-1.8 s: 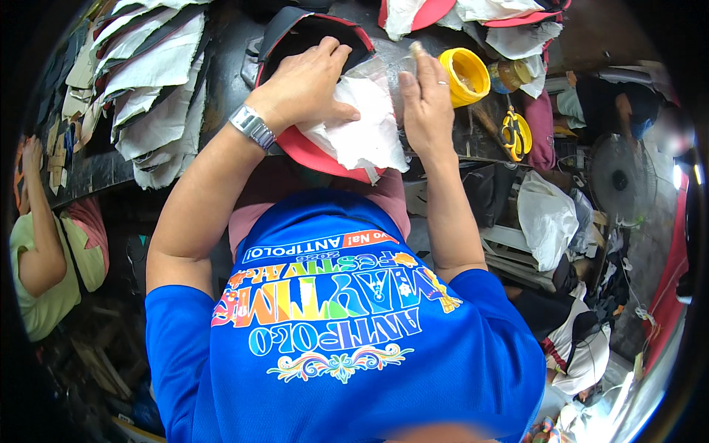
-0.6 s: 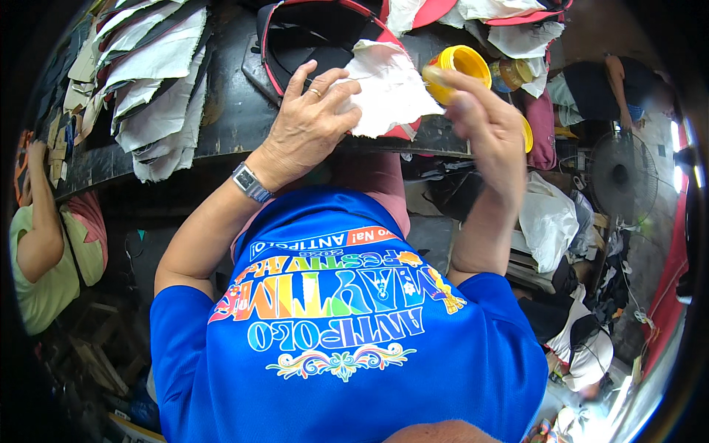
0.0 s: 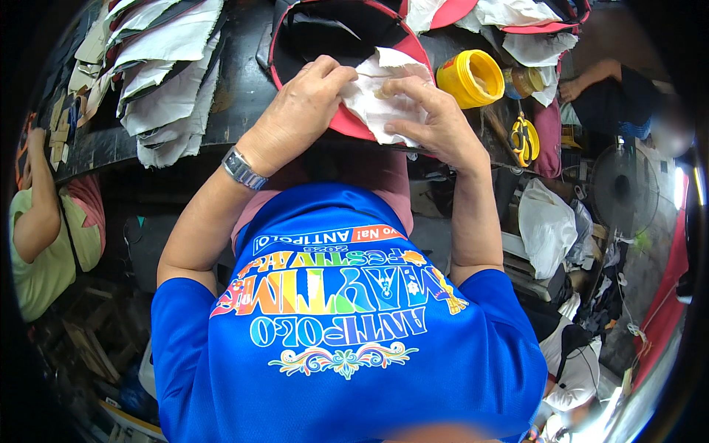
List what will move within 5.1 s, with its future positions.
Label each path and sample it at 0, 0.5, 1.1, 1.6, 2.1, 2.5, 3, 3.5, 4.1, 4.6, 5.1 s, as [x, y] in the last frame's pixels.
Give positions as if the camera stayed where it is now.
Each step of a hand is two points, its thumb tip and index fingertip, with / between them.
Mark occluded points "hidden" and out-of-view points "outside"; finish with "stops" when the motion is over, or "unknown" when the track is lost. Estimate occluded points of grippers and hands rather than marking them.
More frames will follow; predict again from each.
red and black shoe upper with white lining: [352, 69] [366, 60] [352, 75] [351, 76] [350, 76] [348, 76] [350, 76] [351, 75] [351, 73] stops
left hand: [336, 97]/[355, 72] [346, 83]/[350, 75] [312, 120]/[316, 109] [325, 103]/[327, 89] [309, 117]/[319, 109] [309, 121]/[320, 113] [300, 128]/[294, 116] [284, 94]/[285, 73] [283, 90]/[288, 70] [283, 91]/[289, 72] [281, 86]/[286, 68]
right hand: [391, 128]/[382, 86] [372, 99]/[370, 72] [366, 115]/[369, 74] [359, 120]/[363, 66] [350, 131]/[341, 88] [335, 139]/[331, 97] [331, 147]/[315, 115] [322, 159]/[304, 131] [344, 126]/[347, 102] [323, 139]/[326, 101] [336, 165]/[333, 128]

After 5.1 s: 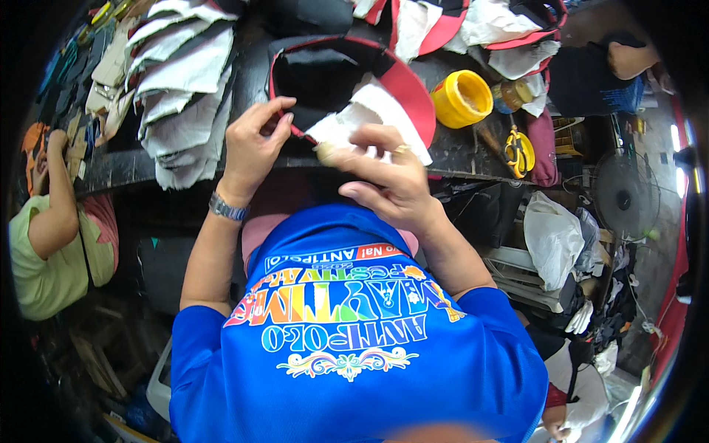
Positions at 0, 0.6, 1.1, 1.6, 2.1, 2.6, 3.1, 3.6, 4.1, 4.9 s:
red and black shoe upper with white lining: [352, 100] [347, 105] outside outside [473, 1] stops
red and black shoe upper with white lining: [310, 9] [310, 9] [310, 9] [310, 9] [310, 9] outside [285, 36] [322, 87] [335, 93] [324, 97]
left hand: [287, 116]/[291, 99] [282, 116]/[287, 105] [291, 127]/[295, 112] [294, 131]/[298, 121] [296, 130]/[300, 122] [290, 132]/[294, 121] [286, 97]/[215, 74] [273, 139]/[247, 85] [280, 111]/[291, 63] [330, 90]/[326, 80]
right hand: [339, 186]/[334, 152] [400, 103]/[415, 54] [504, 11]/outside [501, 3]/outside outside outside [266, 74]/outside [371, 98]/[408, 38] [371, 108]/[391, 55] [377, 108]/[390, 63]

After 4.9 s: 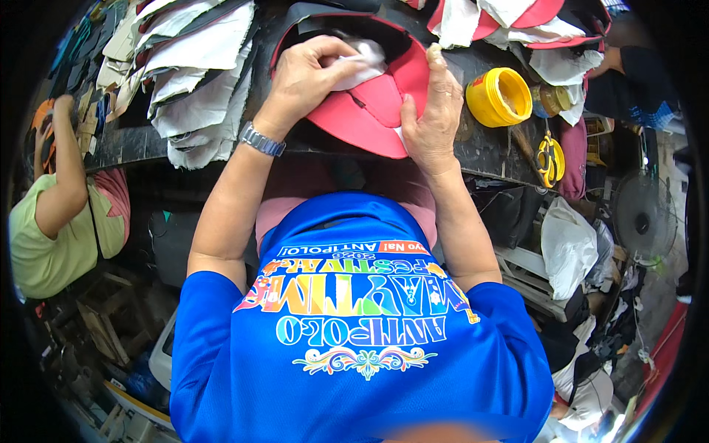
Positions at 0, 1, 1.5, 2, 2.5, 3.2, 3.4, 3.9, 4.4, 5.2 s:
red and black shoe upper with white lining: [354, 80] [359, 88] [357, 84] [364, 88] [363, 87] [375, 94] [373, 92] [376, 89] [385, 88] [385, 88]
left hand: [362, 72]/[358, 61] [378, 137]/[373, 127] [392, 132]/[388, 120] [376, 104]/[389, 64] [379, 105]/[388, 64] [387, 92]/[400, 47] [385, 91]/[400, 50] [388, 89]/[410, 72] [382, 88]/[412, 68] [381, 90]/[415, 63]
right hand: [411, 96]/[430, 51] [412, 89]/[449, 48] [391, 91]/[432, 34] [425, 87]/[459, 40] [402, 68]/[401, 14] [423, 73]/[445, 36] [422, 73]/[450, 34] [429, 72]/[459, 33] [510, 81]/[514, 88] [455, 99]/[449, 88]

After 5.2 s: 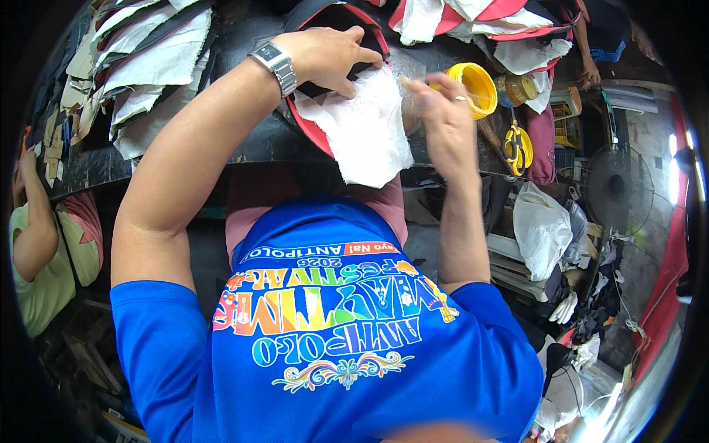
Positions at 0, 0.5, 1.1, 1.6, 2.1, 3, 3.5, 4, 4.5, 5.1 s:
red and black shoe upper with white lining: [346, 89] [342, 91] [342, 93] [337, 95] [346, 80] [363, 70] [360, 68] [364, 70] [361, 72] [360, 75]
left hand: [342, 91]/[377, 61] [341, 91]/[374, 48] [339, 94]/[371, 46] [341, 93]/[365, 44] [349, 82]/[359, 29] [304, 99]/[320, 82] [328, 109]/[332, 82] [309, 97]/[335, 80] [319, 95]/[319, 86] [321, 133]/[321, 125]
right hand: [418, 96]/[411, 85] [365, 98]/[379, 66] [363, 108]/[357, 81] [366, 94]/[377, 65] [441, 77]/[463, 50] [469, 106]/[484, 145] [376, 93]/[376, 45] [372, 102]/[362, 58] [367, 102]/[360, 57] [356, 109]/[354, 69]

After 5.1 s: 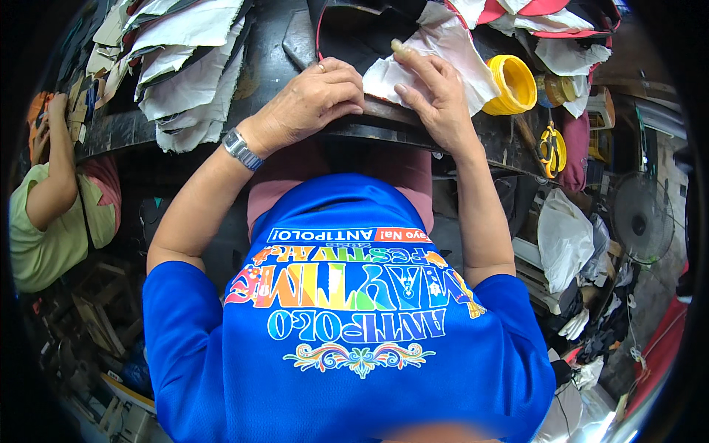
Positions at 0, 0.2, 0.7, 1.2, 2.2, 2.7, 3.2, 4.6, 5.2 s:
red and black shoe upper with white lining: [401, 53] [402, 52] [401, 51] [394, 51] [591, 129] [586, 137] stops
red and black shoe upper with white lining: hidden hidden hidden outside outside outside outside [361, 86] [362, 86]
left hand: [356, 110]/[356, 102] [354, 108]/[355, 100] [337, 91]/[344, 74] [327, 80]/[336, 65] [304, 74]/[310, 58] [322, 75]/[327, 63] [330, 72]/[332, 63] [371, 71]/[349, 51] [386, 149]/[378, 119]
right hand: [394, 89]/[394, 49] [385, 98]/[385, 64] [363, 117]/[359, 84] [452, 89]/[498, 42] [594, 155]/[622, 167] [569, 78]/[602, 69] outside [421, 57]/[457, 13] [414, 75]/[440, 33]

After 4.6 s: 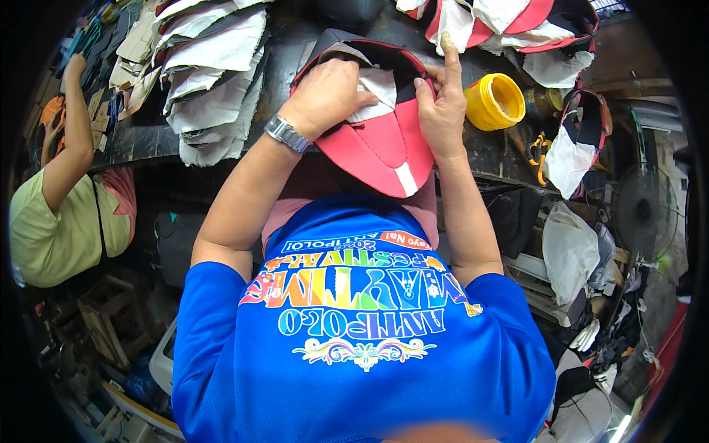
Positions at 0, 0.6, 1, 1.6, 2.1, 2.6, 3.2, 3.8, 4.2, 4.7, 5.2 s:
red and black shoe upper with white lining: [366, 111] [367, 110] [373, 113] [386, 118] [385, 117] [390, 109] [390, 107] [389, 108] [384, 107] stops
left hand: [374, 97]/[355, 79] [389, 165]/[381, 139] [407, 156]/[389, 132] [400, 228]/[431, 167] [403, 183]/[424, 124] [399, 118]/[414, 91] [392, 123]/[414, 92] [393, 124]/[401, 89] [382, 122]/[400, 74] [379, 127]/[392, 86] [385, 122]/[390, 73]
right hand: [418, 82]/[446, 39] [412, 98]/[431, 59] [424, 103]/[437, 67] [423, 87]/[432, 53] [430, 96]/[448, 55] [437, 88]/[452, 62] [417, 105]/[430, 76] [417, 118]/[420, 91] [413, 120]/[412, 93] [407, 113]/[424, 83] [428, 89]/[470, 63]

